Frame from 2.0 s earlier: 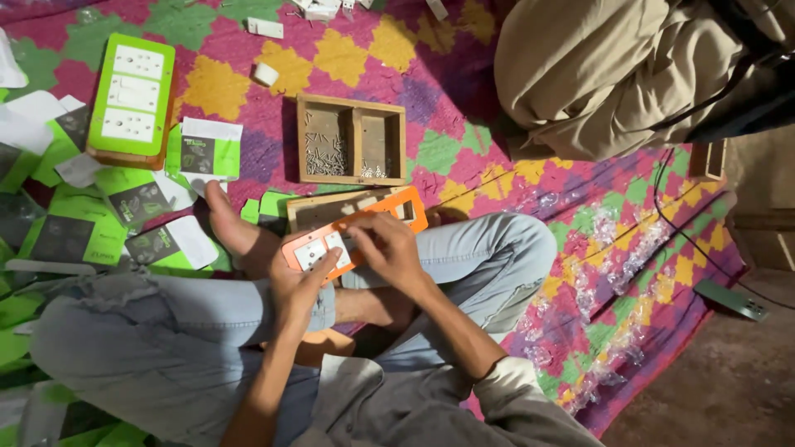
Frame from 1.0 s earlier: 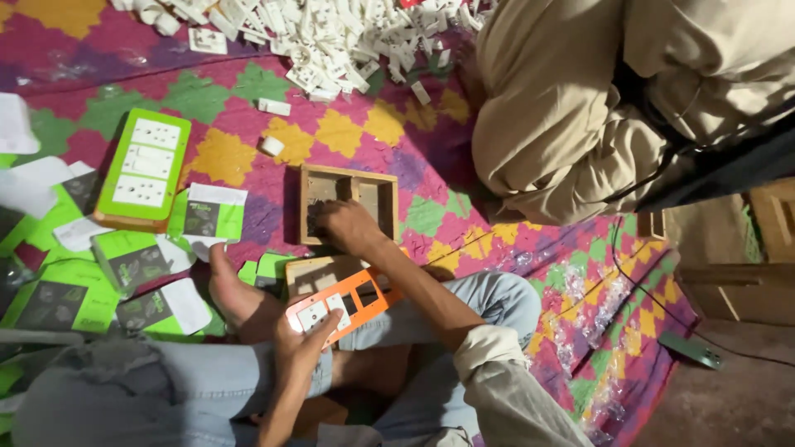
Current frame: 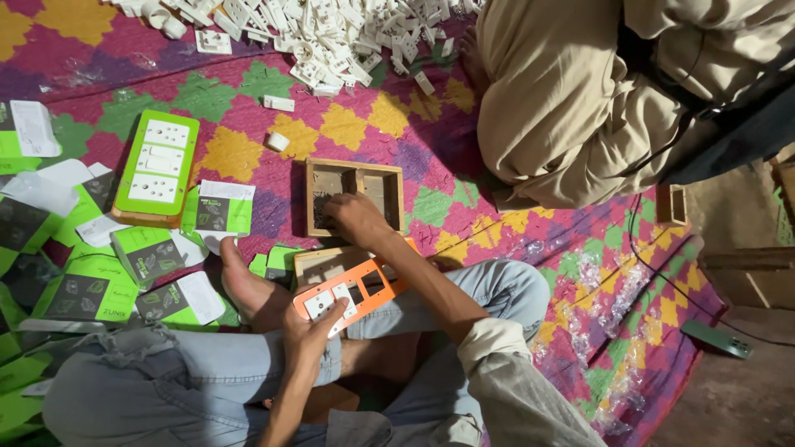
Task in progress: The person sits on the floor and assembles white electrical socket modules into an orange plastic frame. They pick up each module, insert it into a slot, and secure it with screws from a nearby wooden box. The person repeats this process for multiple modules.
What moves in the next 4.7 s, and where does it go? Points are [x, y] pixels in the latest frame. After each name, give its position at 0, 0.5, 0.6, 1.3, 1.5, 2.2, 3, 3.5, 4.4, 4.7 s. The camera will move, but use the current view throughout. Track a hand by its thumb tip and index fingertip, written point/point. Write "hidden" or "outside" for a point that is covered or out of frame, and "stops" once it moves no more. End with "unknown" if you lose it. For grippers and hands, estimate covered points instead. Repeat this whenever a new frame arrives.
orange plastic frame with white socket modules: [356, 288] [357, 287] [357, 287] [370, 288] [369, 286] [367, 289] [370, 289] [382, 292] [370, 253] [278, 250]
left hand: [344, 302]/[331, 288] [344, 304]/[329, 290] [343, 303]/[328, 288] [353, 307]/[335, 293] [355, 305]/[337, 292] [357, 306]/[337, 292] [358, 310]/[340, 291] [371, 321]/[327, 273] [356, 313]/[322, 282] [265, 301]/[298, 271]
right hand: [333, 221]/[327, 213] [360, 223]/[364, 216] [374, 226]/[377, 214] [371, 285]/[367, 279] [370, 294]/[362, 286] [366, 292]/[354, 287] [365, 286]/[364, 272] [389, 253]/[407, 269] [427, 185]/[425, 184] [498, 235]/[482, 208]

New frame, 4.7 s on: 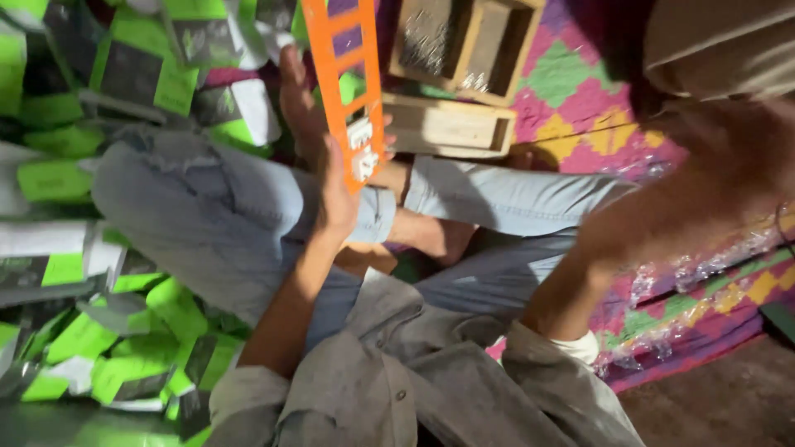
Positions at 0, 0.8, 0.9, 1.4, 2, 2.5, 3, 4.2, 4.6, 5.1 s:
orange plastic frame with white socket modules: [348, 77] [342, 102] [341, 105] [352, 89] [361, 87] [360, 83] [368, 88] [372, 93] stops
left hand: [323, 139]/[366, 112] [311, 134]/[365, 107] [309, 137]/[361, 110] [317, 130]/[374, 109] [324, 129]/[382, 109] [324, 127]/[384, 109] [334, 129]/[385, 113] [337, 129]/[390, 122] [337, 129]/[387, 122] [337, 131]/[382, 120]
right hand: [713, 164]/[707, 105] [648, 424]/[676, 434] [580, 155]/[593, 142] [499, 83]/[484, 77] [507, 72]/[491, 60] [504, 62]/[499, 60] [487, 60]/[492, 57] [403, 141]/[402, 131] stops

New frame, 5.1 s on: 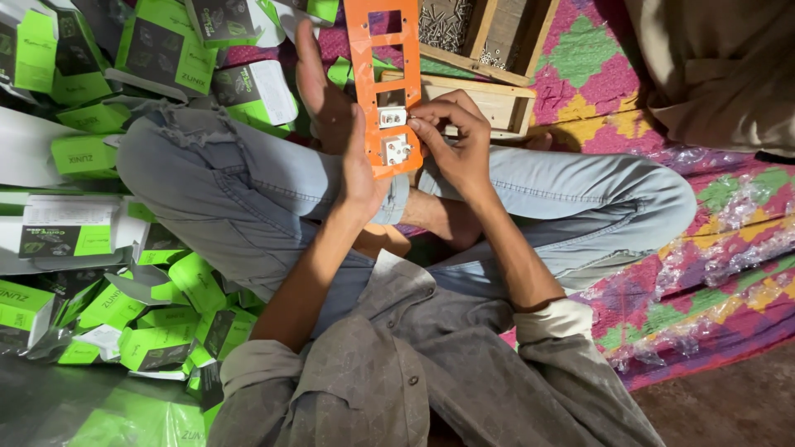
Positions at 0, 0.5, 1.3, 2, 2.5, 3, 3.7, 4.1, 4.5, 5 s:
orange plastic frame with white socket modules: [386, 72] [393, 75] [368, 58] [358, 56] [358, 59] [371, 54] [392, 51] [380, 58] stops
left hand: [350, 110]/[396, 100] [357, 113]/[399, 100] [338, 98]/[380, 83] [333, 99]/[366, 79] [332, 99]/[364, 79] [345, 98]/[385, 81] [403, 120]/[375, 81] [401, 123]/[390, 106] [404, 127]/[392, 117] [401, 127]/[390, 115]
right hand: [412, 121]/[414, 109] [407, 127]/[419, 119] [410, 125]/[405, 111] [404, 128]/[408, 105] [396, 132]/[403, 117] [405, 130]/[415, 112] [410, 136]/[410, 92] [412, 134]/[409, 98] [445, 26]/[441, 4] [443, 30]/[443, 24]

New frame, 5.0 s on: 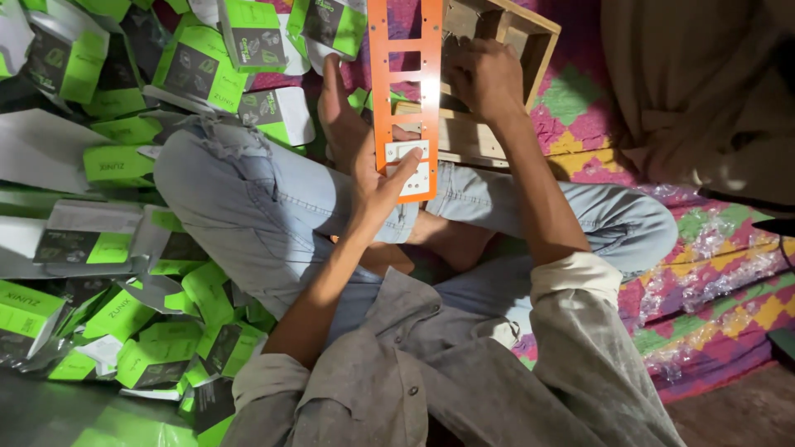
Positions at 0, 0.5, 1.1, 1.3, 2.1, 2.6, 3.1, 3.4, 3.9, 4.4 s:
orange plastic frame with white socket modules: [405, 94] [412, 100] [430, 95] [436, 99] [430, 99] [451, 99] stops
left hand: [418, 153]/[408, 142] [422, 155]/[413, 142] [427, 162]/[419, 145] [429, 164]/[422, 145] [426, 164]/[418, 148] [430, 168]/[425, 149] [428, 167]/[418, 151] stops
right hand: [452, 72]/[453, 67] [454, 157]/[453, 151] [440, 162]/[439, 159] [439, 163]/[438, 160] [437, 164]/[438, 142] [436, 162]/[435, 143] [435, 165]/[435, 140] [436, 160]/[435, 142] [434, 158]/[433, 148] [433, 158]/[435, 152]

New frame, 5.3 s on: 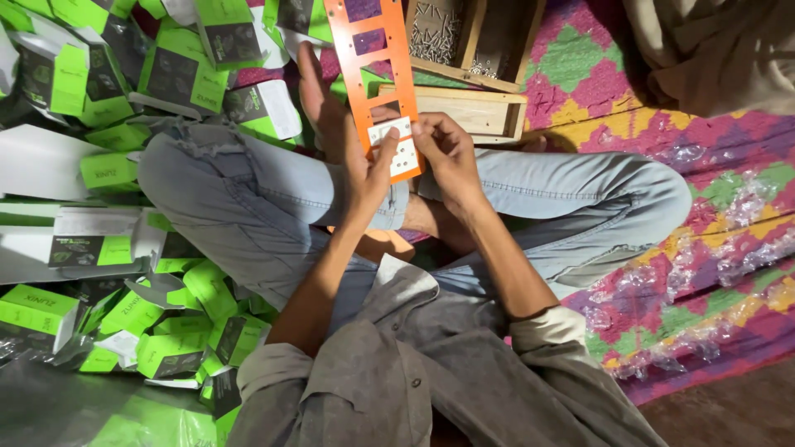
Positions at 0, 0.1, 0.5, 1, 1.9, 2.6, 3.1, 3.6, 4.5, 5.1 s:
orange plastic frame with white socket modules: [376, 77] [367, 74] [372, 100] [401, 175] [370, 126] [379, 128] [386, 131] stops
left hand: [394, 130]/[381, 110] [386, 127]/[375, 103] [436, 189]/[422, 120] [434, 222]/[440, 155] [328, 104]/[386, 84] [339, 104]/[390, 81] [349, 109]/[402, 111] [351, 110]/[398, 107] stops
right hand: [421, 128]/[415, 132] [420, 133]/[410, 140] [455, 123]/[449, 126] [487, 136]/[472, 146] [501, 66]/[501, 61] [504, 60]/[502, 57] [451, 82]/[452, 73] [413, 107]/[407, 92] stops

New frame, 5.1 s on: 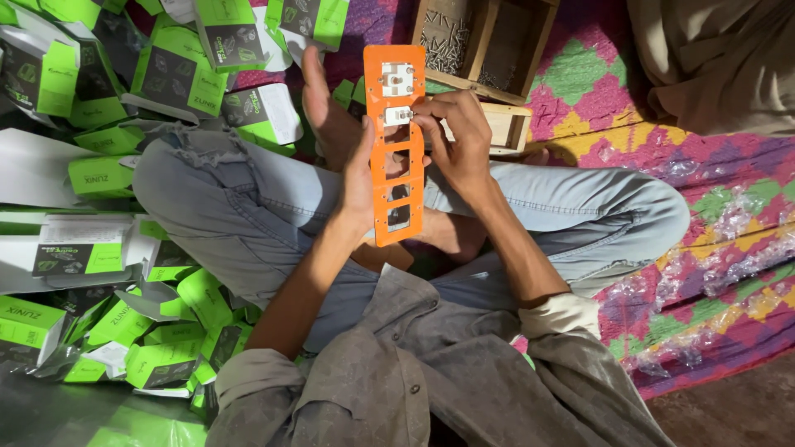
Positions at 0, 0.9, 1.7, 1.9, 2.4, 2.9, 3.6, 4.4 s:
orange plastic frame with white socket modules: [396, 144] [383, 139] [383, 137] [382, 137] [382, 137] [368, 135] [434, 143] [437, 167]
left hand: [362, 120]/[407, 118] [348, 122]/[335, 71] [348, 114]/[375, 78] [345, 118]/[372, 86] [344, 118]/[373, 86] [330, 116]/[382, 96] [364, 127]/[363, 106] [421, 173]/[389, 167]
right hand: [418, 116]/[420, 106] [404, 131]/[406, 106] [404, 137]/[409, 109] [406, 133]/[411, 119] [405, 131]/[408, 110] [400, 187]/[400, 134] [518, 143]/[516, 124] outside

